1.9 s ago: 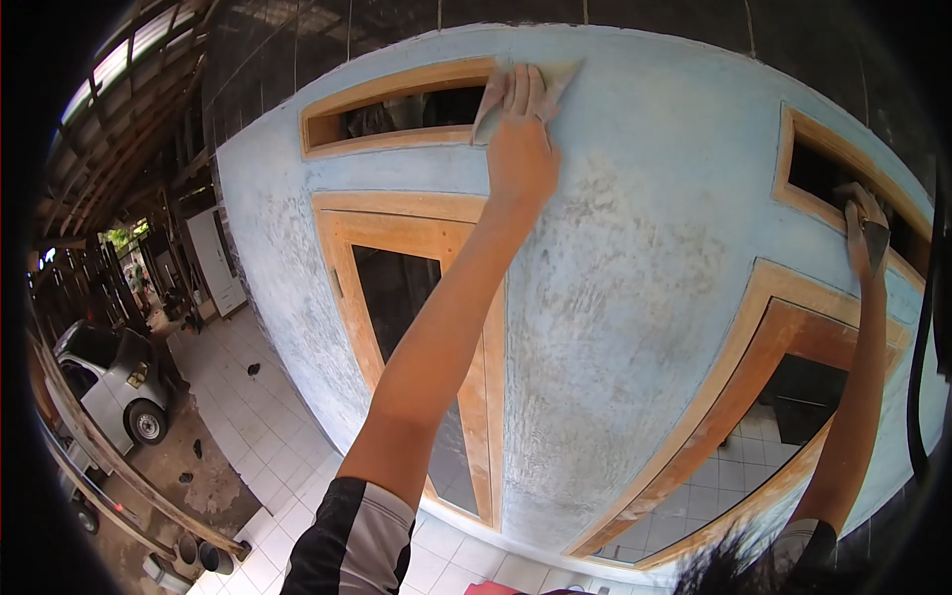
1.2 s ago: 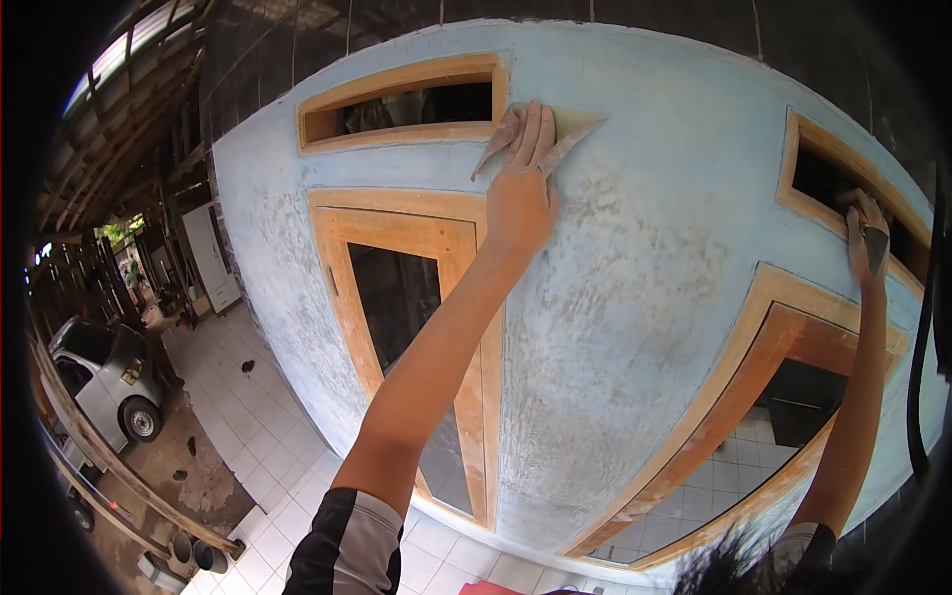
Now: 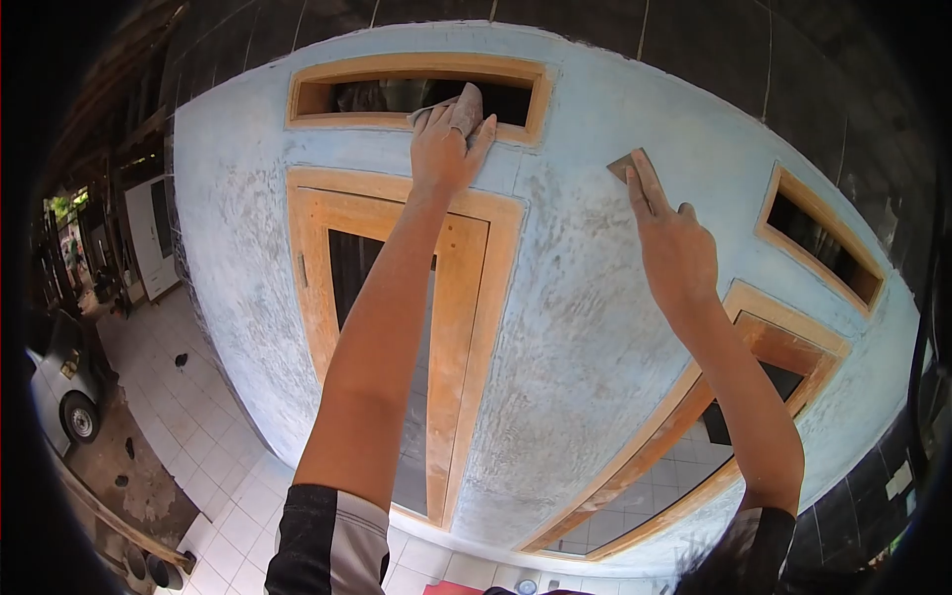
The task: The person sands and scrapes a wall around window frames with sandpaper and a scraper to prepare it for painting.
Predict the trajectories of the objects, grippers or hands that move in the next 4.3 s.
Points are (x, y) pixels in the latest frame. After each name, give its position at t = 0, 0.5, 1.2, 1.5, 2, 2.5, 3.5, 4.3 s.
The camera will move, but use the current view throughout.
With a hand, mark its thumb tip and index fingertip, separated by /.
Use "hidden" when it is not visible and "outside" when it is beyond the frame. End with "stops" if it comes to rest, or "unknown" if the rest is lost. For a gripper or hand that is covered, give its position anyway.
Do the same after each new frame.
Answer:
sandpaper sheet: (454, 110) (453, 113) (459, 107) (494, 101) (604, 166) (598, 157) (581, 86) (610, 75)
metal scraper: (637, 174) (611, 152) (619, 132) (809, 226) (807, 254) stops
left hand: (492, 120)/(472, 92) (480, 119)/(471, 95) (478, 116)/(469, 98) (530, 126)/(526, 95) (619, 175)/(628, 136) (603, 180)/(623, 140) (593, 109)/(601, 76) (637, 109)/(646, 75)
right hand: (672, 227)/(643, 173) (636, 200)/(611, 144) (658, 186)/(634, 122) (805, 252)/(812, 226) (814, 275)/(819, 252) (813, 264)/(820, 248) stops

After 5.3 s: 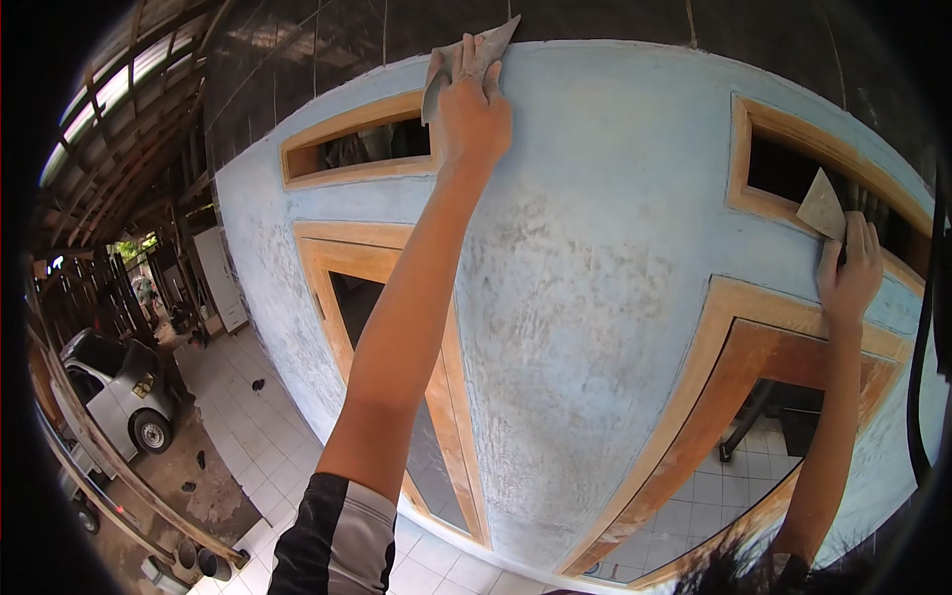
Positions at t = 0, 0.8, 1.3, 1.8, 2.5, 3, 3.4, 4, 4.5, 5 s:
sandpaper sheet: (466, 61) (571, 178) (612, 220) (652, 219) (681, 96) (683, 119) (680, 192) (676, 140) (661, 166) (667, 157)
metal scraper: (823, 208) (824, 206) (823, 206) (821, 205) (821, 207) (818, 203) (818, 200) (817, 201) (815, 195) (812, 188)
left hand: (501, 83)/(489, 54) (591, 209)/(611, 161) (627, 249)/(641, 192) (667, 239)/(684, 185) (693, 159)/(706, 105) (697, 177)/(701, 138) (689, 226)/(706, 183) (687, 196)/(700, 150) (665, 213)/(687, 159) (669, 208)/(690, 144)

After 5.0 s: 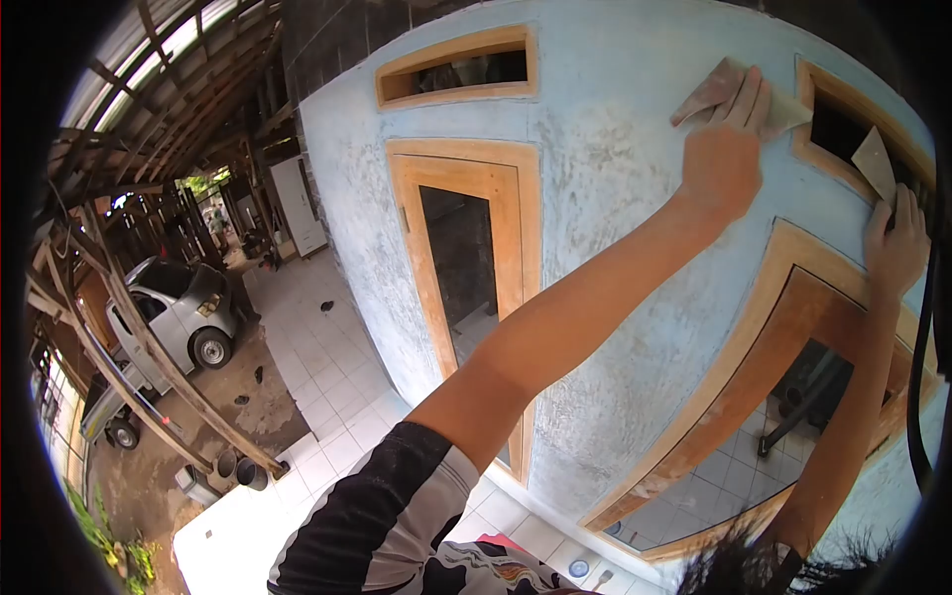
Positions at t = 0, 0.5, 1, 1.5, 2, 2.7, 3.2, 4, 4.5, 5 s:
sandpaper sheet: (739, 101) (716, 47) (729, 56) (757, 61) hidden hidden hidden hidden (530, 60) (549, 43)
metal scraper: (875, 165) (879, 165) (879, 166) (881, 167) (880, 163) (886, 166) (892, 171) stops
left hand: (740, 147)/(758, 92) (731, 114)/(735, 58) (743, 115)/(746, 97) (759, 143)/(771, 102) (680, 85)/(687, 33) (652, 82)/(664, 42) (647, 49)/(639, 6) (610, 36)/outside (593, 51)/(584, 14) (580, 49)/(583, 15)

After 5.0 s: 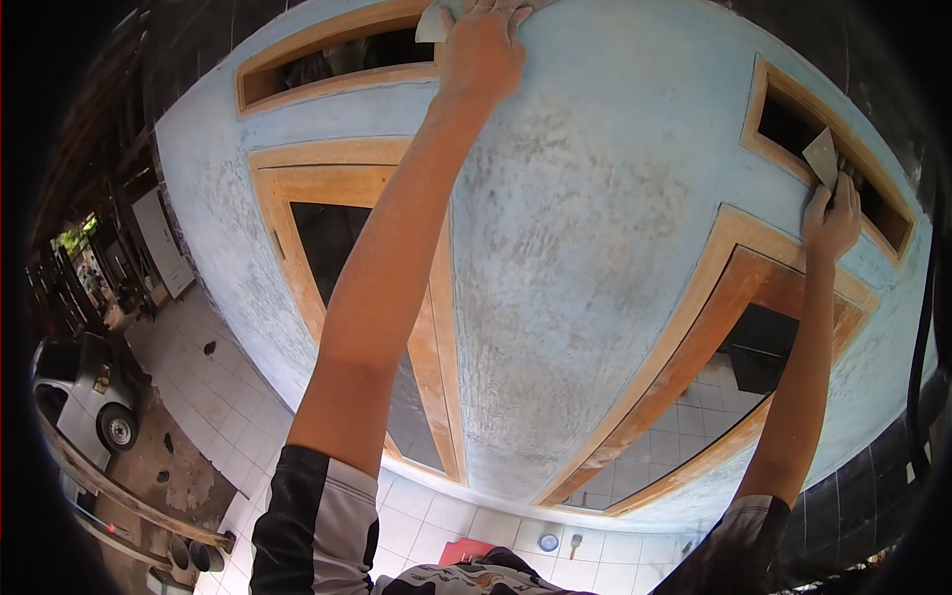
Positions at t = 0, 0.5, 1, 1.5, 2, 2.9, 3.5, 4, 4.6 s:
sandpaper sheet: (469, 15) (478, 18) (442, 287) (412, 510) (482, 480) (532, 399) (609, 382) (772, 157) (674, 106)
metal scraper: (823, 158) (819, 158) (817, 208) (468, 485) (434, 487) (424, 376) (385, 124) (415, 79) (422, 78)
left hand: (508, 23)/outside (488, 51)/(498, 1) (449, 314)/(454, 288) (394, 495)/(414, 491) (450, 479)/(480, 480) (446, 376)/(470, 400) (371, 98)/(375, 74) (385, 88)/(398, 61) (389, 78)/(396, 59)
right hand: (828, 186)/(837, 171) (827, 185)/(837, 170) (810, 233)/(816, 208) (472, 504)/(466, 495) (463, 517)/(472, 483) (557, 394)/(555, 396) (639, 364)/(636, 356) (752, 190)/(752, 144) (637, 134)/(656, 82)

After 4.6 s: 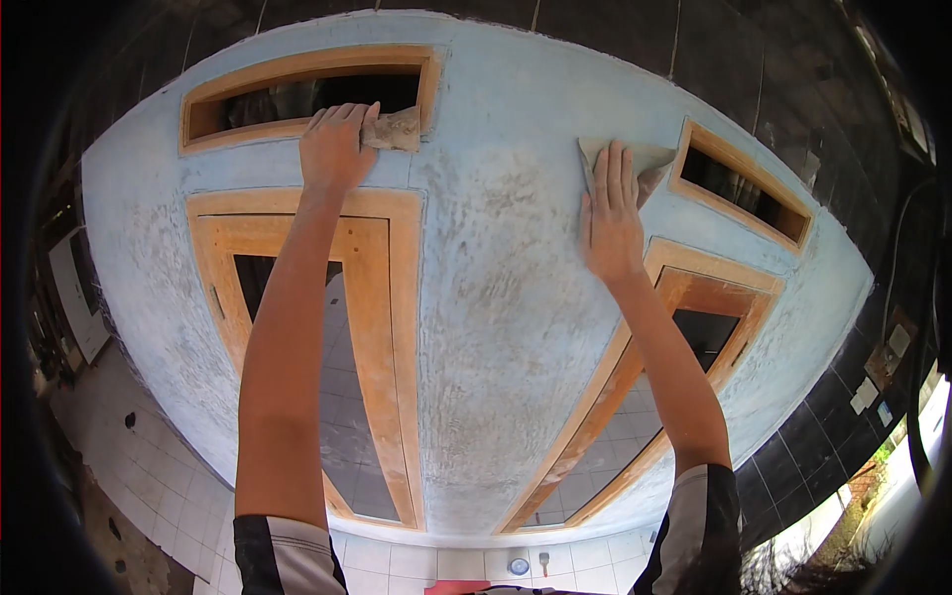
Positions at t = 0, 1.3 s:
sandpaper sheet: (623, 167) (645, 132)
right hand: (591, 189)/(611, 147) (627, 168)/(628, 128)

